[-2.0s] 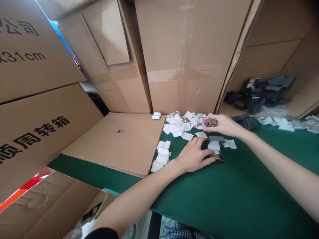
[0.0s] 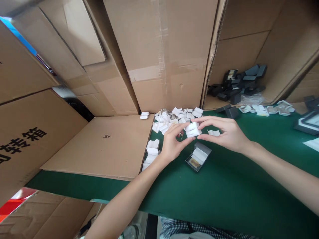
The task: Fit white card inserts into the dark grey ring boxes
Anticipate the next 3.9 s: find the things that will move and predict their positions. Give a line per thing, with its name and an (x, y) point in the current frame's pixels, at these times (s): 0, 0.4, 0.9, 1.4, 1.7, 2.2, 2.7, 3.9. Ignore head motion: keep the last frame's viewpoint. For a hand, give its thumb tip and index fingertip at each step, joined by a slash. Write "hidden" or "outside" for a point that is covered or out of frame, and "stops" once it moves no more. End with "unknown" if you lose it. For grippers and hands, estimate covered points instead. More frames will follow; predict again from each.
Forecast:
dark grey ring box: (198, 157) (198, 157) (198, 157) (198, 157) (198, 157) (198, 157) (202, 160) (195, 142)
white ring cushion insert: (193, 130) (194, 131) (192, 127) (193, 131) (193, 130) (210, 113) (211, 113) (208, 143)
left hand: (195, 139)/(192, 124) (196, 138)/(194, 123) (195, 137)/(190, 122) (193, 139)/(191, 122) (195, 139)/(190, 121) (199, 146)/(203, 139) (203, 152)/(213, 145) (194, 149)/(196, 132)
right hand: (201, 137)/(199, 133) (198, 138)/(200, 136) (200, 137)/(196, 137) (198, 138)/(193, 128) (195, 138)/(192, 125) (208, 122)/(207, 110) (212, 123)/(208, 111) (211, 146)/(207, 144)

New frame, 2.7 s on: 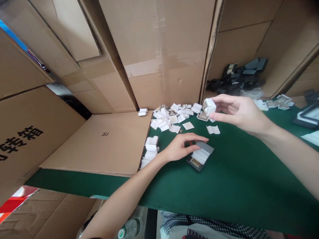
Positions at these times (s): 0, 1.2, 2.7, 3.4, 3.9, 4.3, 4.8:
dark grey ring box: (200, 155) (193, 137) (190, 136) (192, 136) (189, 135) (190, 134) (190, 139)
white ring cushion insert: (209, 108) (206, 138) (196, 139) (197, 139) (195, 142) (193, 143) (190, 144)
left hand: (201, 148)/(211, 141) (192, 144)/(195, 128) (192, 144)/(190, 129) (192, 144)/(191, 130) (191, 144)/(190, 129) (191, 143)/(190, 129) (182, 139)/(190, 126)
right hand: (210, 118)/(207, 106) (209, 141)/(205, 140) (200, 143)/(197, 140) (202, 144)/(198, 142) (203, 150)/(191, 140) (202, 157)/(192, 138) (205, 146)/(195, 137)

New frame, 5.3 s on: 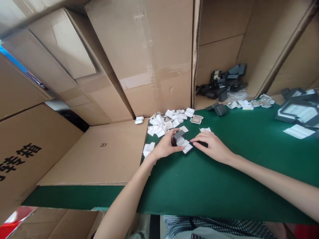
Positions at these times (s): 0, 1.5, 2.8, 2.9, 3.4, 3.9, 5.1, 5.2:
dark grey ring box: (182, 141) (190, 143) (189, 145) (189, 145) (189, 142) (189, 141) (191, 136) (193, 134)
white ring cushion insert: (187, 147) (196, 145) (196, 146) (196, 146) (196, 145) (196, 144) (196, 143) (194, 140)
left hand: (185, 149)/(181, 131) (198, 151)/(187, 136) (196, 150)/(188, 139) (196, 149)/(188, 138) (198, 149)/(187, 137) (198, 149)/(188, 137) (191, 140)/(184, 126) (193, 139)/(188, 132)
right hand: (195, 143)/(191, 143) (191, 139)/(190, 139) (194, 138)/(192, 142) (193, 139)/(192, 142) (193, 137)/(193, 141) (191, 136)/(192, 136) (193, 135)/(195, 143) (195, 134)/(194, 141)

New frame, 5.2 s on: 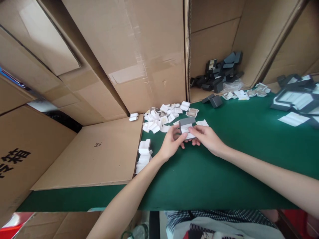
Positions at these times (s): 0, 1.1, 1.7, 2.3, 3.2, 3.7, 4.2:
dark grey ring box: (188, 129) (178, 134) (178, 136) (174, 136) (179, 136) (183, 136) (185, 136)
white ring cushion insert: (190, 135) (177, 140) (178, 142) (175, 140) (179, 138) (184, 138) (185, 138)
flat white card insert: (177, 123) (177, 123) (177, 123) (192, 134) (194, 132) (193, 129) (190, 127)
left hand: (188, 134)/(183, 126) (175, 130)/(176, 132) (174, 130)/(177, 129) (169, 129)/(172, 126) (175, 131)/(175, 126) (177, 130)/(176, 127) (177, 130)/(176, 129)
right hand: (190, 128)/(190, 135) (200, 125)/(197, 124) (190, 136)/(183, 129) (189, 137)/(188, 133) (195, 128)/(196, 126) (196, 125)/(197, 125) (195, 126)/(192, 121)

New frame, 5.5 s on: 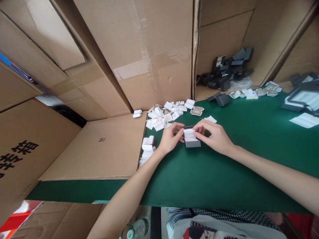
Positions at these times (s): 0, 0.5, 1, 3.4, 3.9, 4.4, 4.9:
dark grey ring box: (191, 137) (193, 139) (193, 140) outside hidden hidden hidden
dark grey ring box: (220, 99) (220, 99) (220, 99) (220, 99) (220, 99) (220, 99) (212, 101)
left hand: (185, 130)/(185, 127) (187, 130)/(187, 128) (187, 134)/(187, 128) (189, 142)/(195, 136) (192, 142)/(197, 138) (193, 142)/(198, 137) (189, 139)/(196, 130)
right hand: (195, 132)/(195, 133) (194, 133)/(195, 134) (191, 136)/(191, 127) outside (263, 86)/(267, 84) (228, 94)/(231, 97) (209, 103)/(213, 94)

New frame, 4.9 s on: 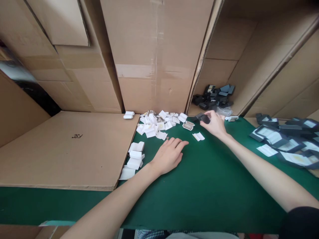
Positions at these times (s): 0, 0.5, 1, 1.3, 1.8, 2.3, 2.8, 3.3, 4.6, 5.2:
creased white card insert: (198, 137) (198, 137) (198, 137) (197, 142) (187, 145) (182, 147) (181, 146) (181, 145) (179, 142) (178, 142)
dark grey ring box: (203, 119) (182, 150) (180, 144) (180, 143) (181, 144) (181, 144) (182, 145) (182, 144) stops
left hand: (182, 151)/(189, 144) (178, 145)/(179, 142) (174, 143)/(176, 133) (174, 143)/(175, 133) (174, 144)/(176, 134) (173, 144)/(176, 136) (174, 144)/(177, 136) (176, 144)/(178, 137) (177, 148)/(177, 141) (177, 148)/(175, 144)
right hand: (201, 121)/(205, 114) (195, 137)/(194, 139) (203, 133)/(206, 136) (197, 139)/(199, 141) (191, 144)/(191, 141) (187, 143)/(185, 146) (186, 142)/(186, 144) (186, 146)/(184, 146) stops

